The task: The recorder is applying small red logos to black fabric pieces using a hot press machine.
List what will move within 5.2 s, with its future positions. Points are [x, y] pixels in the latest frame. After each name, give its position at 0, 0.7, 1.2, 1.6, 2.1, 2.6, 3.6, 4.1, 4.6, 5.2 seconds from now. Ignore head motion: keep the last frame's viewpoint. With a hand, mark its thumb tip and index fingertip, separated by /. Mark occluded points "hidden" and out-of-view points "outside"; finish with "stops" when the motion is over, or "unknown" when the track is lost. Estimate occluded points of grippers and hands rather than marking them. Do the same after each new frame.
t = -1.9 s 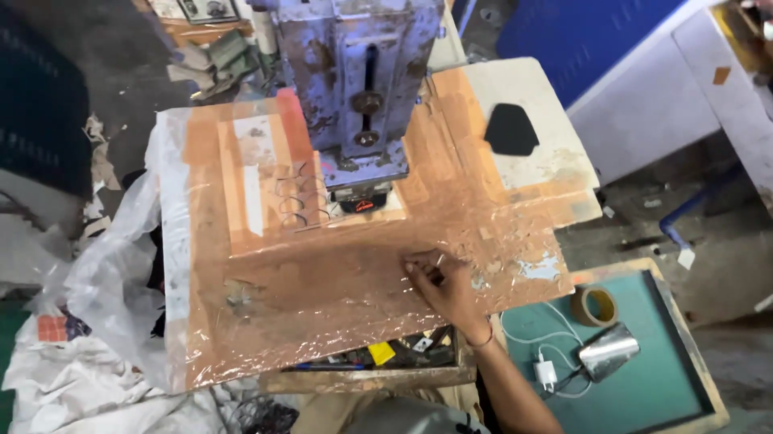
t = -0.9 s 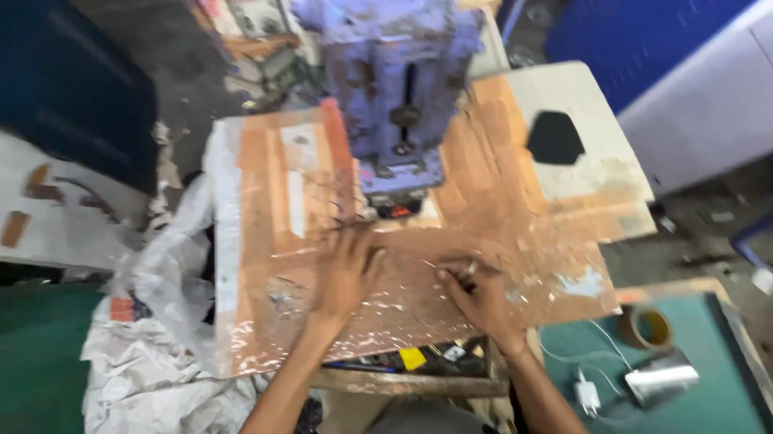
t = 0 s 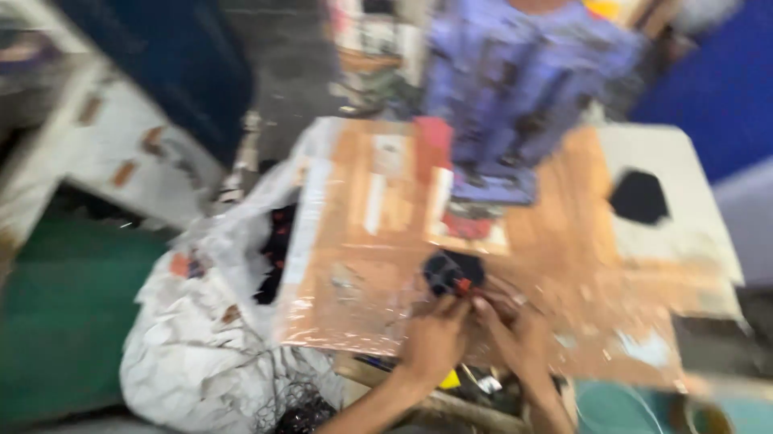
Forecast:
black fabric piece: [453, 272] [458, 283] [405, 279] hidden hidden hidden hidden hidden hidden hidden
black fabric piece: [638, 198] [638, 198] [638, 198] [643, 218] [478, 273] [473, 231] stops
clear plastic sheet with red logos: [413, 280] [456, 321] [591, 328] [610, 305] [610, 305] [610, 305] [610, 305] [612, 308] [551, 287] [450, 220]
left hand: [465, 325]/[470, 290] [454, 282]/[452, 265] [393, 272]/[394, 240] unknown
right hand: [482, 301]/[484, 278] [466, 321]/[463, 310] [615, 316]/[611, 309] [652, 252]/[664, 224] [500, 336]/[513, 309] [480, 272]/[497, 232] [488, 266]/[496, 232] [641, 296]/[662, 287] [580, 315]/[586, 307] [492, 233]/[493, 225]

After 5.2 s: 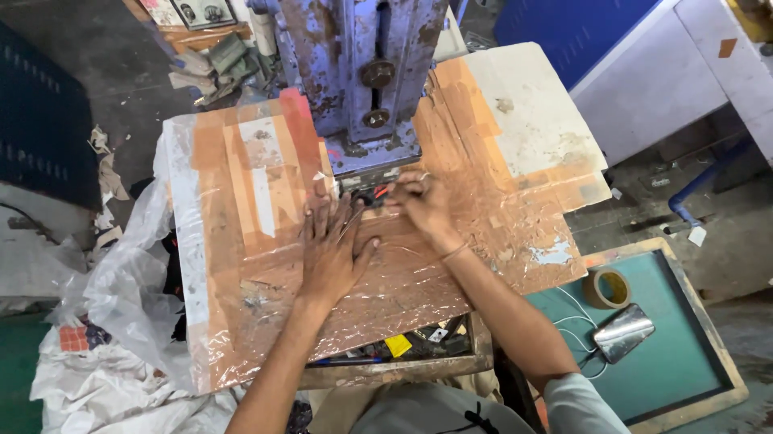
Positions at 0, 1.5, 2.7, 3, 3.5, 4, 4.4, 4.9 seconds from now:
clear plastic sheet with red logos: [342, 198] [312, 191] stops
left hand: [375, 241]/[358, 204] [377, 244]/[350, 199] [377, 245]/[349, 198] [368, 264]/[344, 220] [353, 288]/[328, 258] [350, 293]/[329, 263] stops
right hand: [388, 194]/[387, 186] [385, 227]/[387, 198] [387, 231]/[388, 194] [411, 252]/[409, 223] [436, 259]/[435, 246] [444, 228]/[446, 224] stops

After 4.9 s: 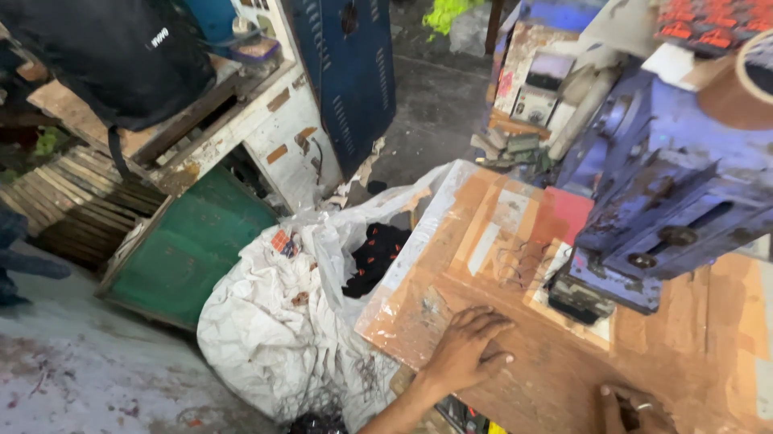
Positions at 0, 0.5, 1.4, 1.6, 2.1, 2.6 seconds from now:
black fabric piece: [572, 307] [583, 308] [576, 340] [569, 356] [537, 363] [519, 344]
clear plastic sheet with red logos: [527, 264] [525, 264] [537, 336] [545, 362] [538, 388] [534, 376]
left hand: [511, 362]/[510, 326] [550, 314]/[572, 302] [577, 399]/[590, 377] [574, 385]/[575, 344] [549, 362]/[538, 341] [529, 350]/[524, 288]
right hand: [607, 390]/[611, 389] [605, 386]/[609, 383] [587, 388]/[588, 367] [592, 384]/[589, 367] [573, 394]/[582, 377] [563, 409]/[562, 403]

